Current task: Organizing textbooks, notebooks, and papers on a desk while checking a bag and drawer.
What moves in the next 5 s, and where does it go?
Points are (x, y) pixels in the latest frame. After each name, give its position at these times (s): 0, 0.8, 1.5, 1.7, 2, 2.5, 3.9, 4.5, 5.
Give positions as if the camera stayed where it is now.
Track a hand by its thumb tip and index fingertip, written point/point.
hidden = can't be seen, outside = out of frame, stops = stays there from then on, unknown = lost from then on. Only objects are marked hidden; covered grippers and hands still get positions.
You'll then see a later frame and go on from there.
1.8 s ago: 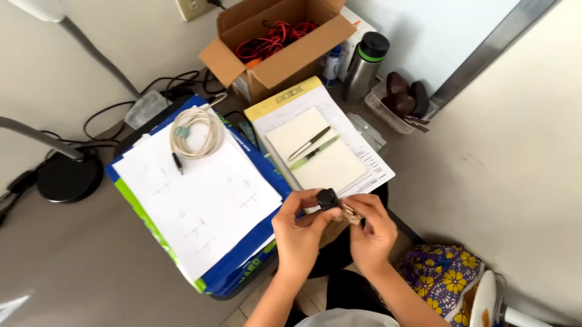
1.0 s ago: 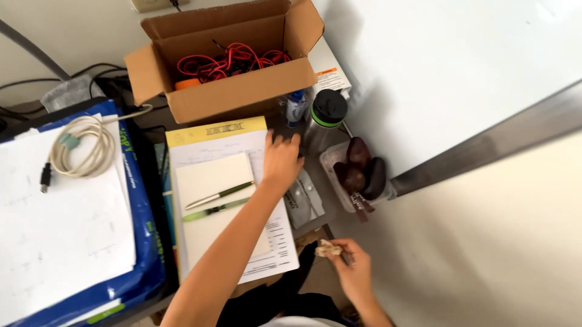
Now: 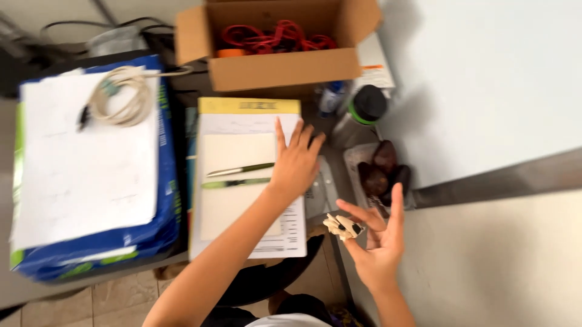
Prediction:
crumpled stained tissue: (343, 226) outside outside outside outside outside outside outside outside
left hand: (317, 162)/(320, 136) outside outside outside outside outside outside outside outside
right hand: (345, 232)/(398, 184) outside outside outside outside outside outside outside outside

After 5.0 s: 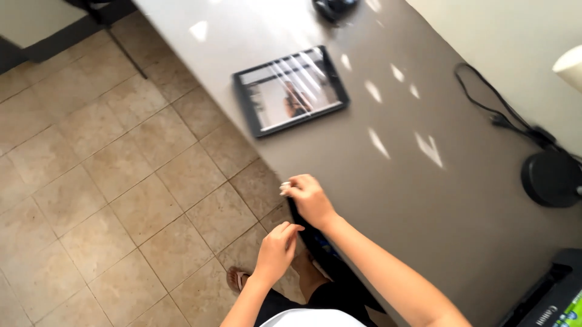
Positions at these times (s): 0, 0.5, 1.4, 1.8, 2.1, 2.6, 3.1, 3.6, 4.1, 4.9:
crumpled stained tissue: (286, 188) (160, 219) outside outside outside outside outside hidden hidden hidden
left hand: (294, 235)/(301, 229) (112, 285)/(119, 277) outside outside outside outside outside outside outside outside
right hand: (290, 197)/(284, 194) (163, 219)/(163, 204) outside outside outside outside outside outside outside outside

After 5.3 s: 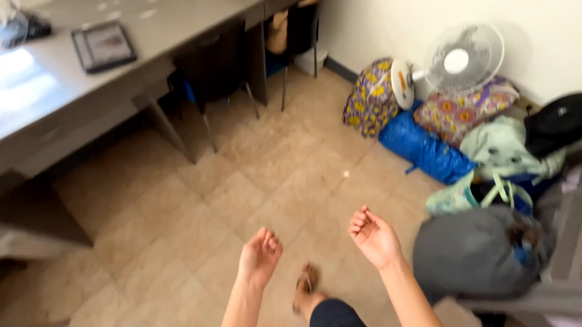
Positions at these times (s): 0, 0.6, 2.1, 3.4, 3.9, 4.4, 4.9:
left hand: (263, 230)/(263, 238) (237, 107)/(236, 105) outside outside outside outside outside
right hand: (368, 214)/(365, 213) (319, 69)/(317, 69) outside outside outside outside outside

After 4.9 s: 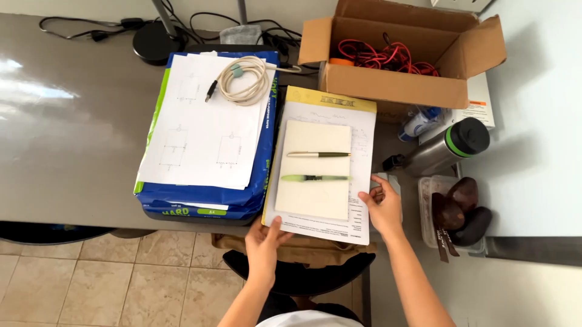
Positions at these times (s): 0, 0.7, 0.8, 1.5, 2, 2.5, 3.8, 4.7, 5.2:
stack of yellow pad, papers, notebook and pens: (320, 165) (328, 164) (331, 164) (318, 167) (228, 125) stops
blue and pink University Physics textbook: hidden hidden hidden hidden (308, 157) (308, 157) (379, 216) (416, 239) (379, 164)
yellow organic chemistry lab manual: hidden hidden hidden hidden hidden hidden (312, 155) (342, 146) (348, 158)
left hand: (279, 217)/(282, 214) (289, 199)/(290, 194) (294, 199)/(288, 186) (272, 222)/(265, 190) (177, 165)/(168, 139) (189, 158)/(176, 129) (321, 214)/(313, 193) (323, 170)/(339, 159) (319, 179)/(330, 167)
right hand: (359, 194)/(370, 175) (320, 188)/(335, 143) (323, 188)/(334, 153) (322, 186)/(319, 164) (225, 144)/(221, 127) (229, 148)/(228, 124) (410, 237)/(413, 212) (451, 261)/(451, 232) (371, 187)/(377, 171)

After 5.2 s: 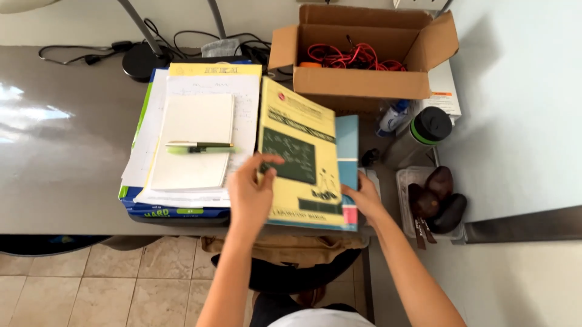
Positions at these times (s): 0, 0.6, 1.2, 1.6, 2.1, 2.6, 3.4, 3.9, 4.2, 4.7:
blue and pink University Physics textbook: (346, 163) (274, 153) (281, 174) (280, 191) (301, 185) (214, 132) (58, 185) (80, 195) stops
yellow organic chemistry lab manual: (300, 154) (318, 177) (321, 204) (322, 229) (338, 242) (283, 206) (106, 221) (55, 211) (24, 208) (19, 206)
left hand: (274, 174)/(282, 163) (284, 186)/(263, 163) (290, 219)/(270, 192) (286, 236)/(261, 213) (301, 246)/(289, 224) (193, 236)/(196, 207) (52, 222)/(55, 217) (24, 228)/outside outside (24, 210)/(18, 200)
right hand: (340, 185)/(347, 171) (341, 184)/(350, 171) (337, 200)/(352, 191) (344, 221)/(346, 223) (362, 242)/(363, 235) (320, 209)/(326, 186) (112, 210)/(129, 198) (68, 225)/(77, 191) (64, 233)/(69, 203) (67, 237)/(69, 215)

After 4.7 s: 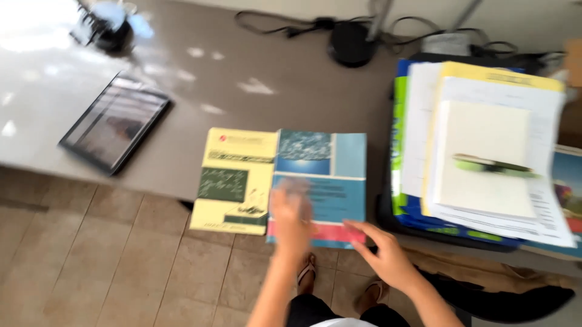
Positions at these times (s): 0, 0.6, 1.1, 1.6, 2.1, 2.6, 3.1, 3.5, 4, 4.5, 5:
blue and pink University Physics textbook: (322, 188) (322, 188) (322, 188) (322, 188) (322, 188) (322, 188) (322, 188) (322, 188) (353, 148) (338, 166) (462, 153)
physics textbook with hot-air balloon cover: (566, 200) (566, 200) (562, 218) (551, 258) outside (531, 228) (330, 199) (326, 190) (327, 211) (329, 246) (483, 278)
left hand: (305, 201)/(305, 191) (545, 272)/(525, 243) (528, 263)/(499, 238) (526, 284)/(466, 261) outside/(579, 285) (471, 286)/(429, 230) (295, 225)/(272, 209) (290, 213)/(268, 197) (286, 230)/(270, 211) (289, 250)/(274, 236) outside/(400, 272)
right hand: (352, 242)/(348, 217) outside outside (579, 288)/(580, 288) outside (557, 285)/(563, 260) (361, 224)/(362, 214) (357, 228)/(372, 221) (365, 250)/(366, 240) (375, 262)/(364, 244) (548, 295)/(519, 253)

